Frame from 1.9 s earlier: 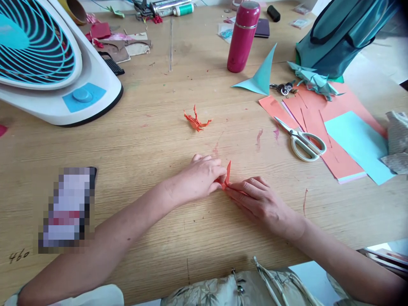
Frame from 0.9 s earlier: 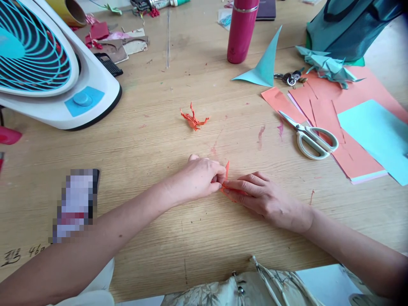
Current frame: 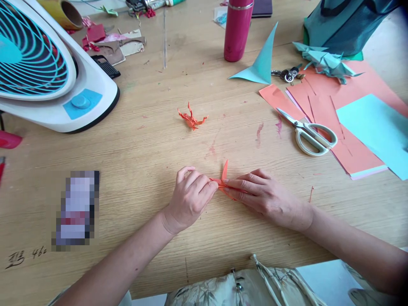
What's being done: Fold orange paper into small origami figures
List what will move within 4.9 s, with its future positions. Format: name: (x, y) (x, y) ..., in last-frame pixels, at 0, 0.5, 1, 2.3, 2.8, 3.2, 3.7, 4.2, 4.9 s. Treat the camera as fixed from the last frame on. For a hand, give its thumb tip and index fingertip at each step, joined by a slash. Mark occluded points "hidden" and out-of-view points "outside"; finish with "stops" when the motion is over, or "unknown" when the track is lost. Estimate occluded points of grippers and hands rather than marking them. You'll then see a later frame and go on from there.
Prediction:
left hand: (213, 186)/(215, 189) (212, 192)/(219, 193) (209, 197)/(218, 194) (214, 186)/(220, 190) (209, 201)/(220, 189) (209, 204)/(219, 192) (220, 208)/(225, 192) (223, 207)/(225, 190) (232, 216)/(227, 189)
right hand: (239, 199)/(222, 191) (239, 199)/(224, 192) (239, 198)/(219, 187) (238, 199)/(224, 193) (238, 199)/(222, 190) (238, 199)/(220, 189) (237, 199)/(222, 188) (236, 198)/(225, 189) (245, 205)/(230, 195)

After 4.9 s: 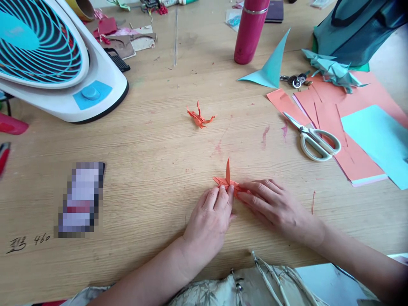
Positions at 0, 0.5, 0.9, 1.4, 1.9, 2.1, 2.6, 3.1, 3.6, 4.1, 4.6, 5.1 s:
partly folded orange origami paper: (229, 184) (232, 185) (231, 185) (231, 185) (231, 184) (229, 185) (222, 184) (226, 185) (226, 190) (229, 195) (230, 189) (227, 187)
left hand: (233, 214)/(231, 187) (228, 209)/(232, 186) (229, 212)/(232, 187) (229, 208)/(232, 188) (222, 208)/(231, 191) (216, 202)/(226, 191) (219, 187)/(217, 181) (221, 186)/(224, 192) (221, 186)/(221, 192) (219, 193)/(221, 196) (216, 194)/(218, 173) (234, 183)/(235, 179)
right hand: (248, 204)/(233, 194) (256, 211)/(236, 199) (252, 197)/(236, 185) (239, 188)/(240, 188) (233, 191)/(236, 188) (229, 189)/(234, 187) (223, 191)/(230, 188) (226, 188)/(229, 189) (223, 192)/(224, 189) (222, 201)/(227, 196) (224, 188)/(224, 186) (226, 191)/(227, 184)

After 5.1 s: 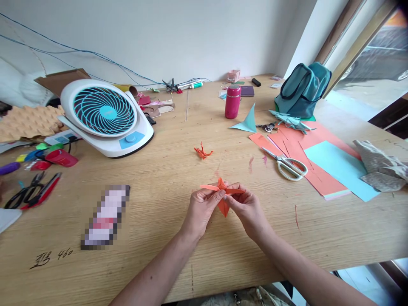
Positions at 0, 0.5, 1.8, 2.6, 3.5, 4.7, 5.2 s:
partly folded orange origami paper: (222, 195) (216, 193) (210, 201) (213, 209) stops
left hand: (226, 190)/(228, 190) (221, 187)/(221, 190) (216, 189)/(217, 195) (216, 191)/(218, 197) (217, 192)/(217, 196) (222, 196)/(221, 201) (221, 194)/(220, 204)
right hand: (221, 195)/(223, 194) (217, 189)/(223, 189) (219, 193)/(218, 194) (218, 184)/(222, 193) (214, 193)/(218, 195) (219, 194)/(218, 187) (220, 194)/(218, 187)

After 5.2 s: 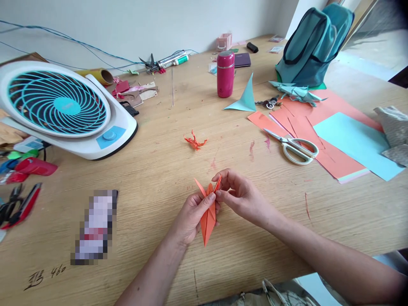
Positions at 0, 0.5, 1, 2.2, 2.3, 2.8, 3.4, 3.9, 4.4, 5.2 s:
partly folded orange origami paper: (208, 211) (209, 209) (207, 210) (211, 199) (212, 199) (208, 200) (219, 199) (218, 208) (208, 193) (209, 195)
left hand: (218, 194)/(219, 203) (219, 194)/(219, 203) (218, 193)/(219, 201) (214, 189)/(220, 199) (214, 190)/(220, 200) (209, 189)/(211, 203) (212, 192)/(204, 194) (219, 205)/(221, 201) (209, 192)/(217, 187) (222, 203)/(220, 196)
right hand: (217, 193)/(215, 185) (216, 191)/(215, 185) (216, 191)/(215, 185) (225, 191)/(217, 195) (224, 191)/(217, 196) (220, 198)/(219, 202) (225, 190)/(221, 195) (220, 200)/(214, 202) (224, 189)/(219, 194) (223, 193)/(216, 196)

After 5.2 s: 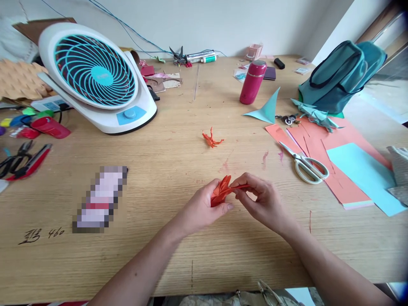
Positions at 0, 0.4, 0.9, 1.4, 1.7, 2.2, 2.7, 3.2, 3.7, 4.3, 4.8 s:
right hand: (236, 192)/(230, 193) (236, 194)/(233, 197) (239, 199)/(230, 202) (236, 192)/(235, 193) (222, 195)/(226, 203) (232, 186)/(232, 172) (231, 187)/(229, 181) (237, 189)/(233, 187) (235, 189)/(230, 194) (234, 193)/(230, 198) (235, 193)/(231, 199)

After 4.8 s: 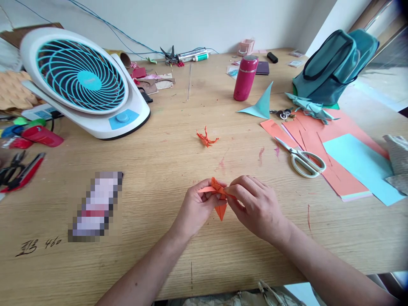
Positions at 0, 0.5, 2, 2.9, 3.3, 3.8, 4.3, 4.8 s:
partly folded orange origami paper: (219, 195) (218, 192) (211, 190) stops

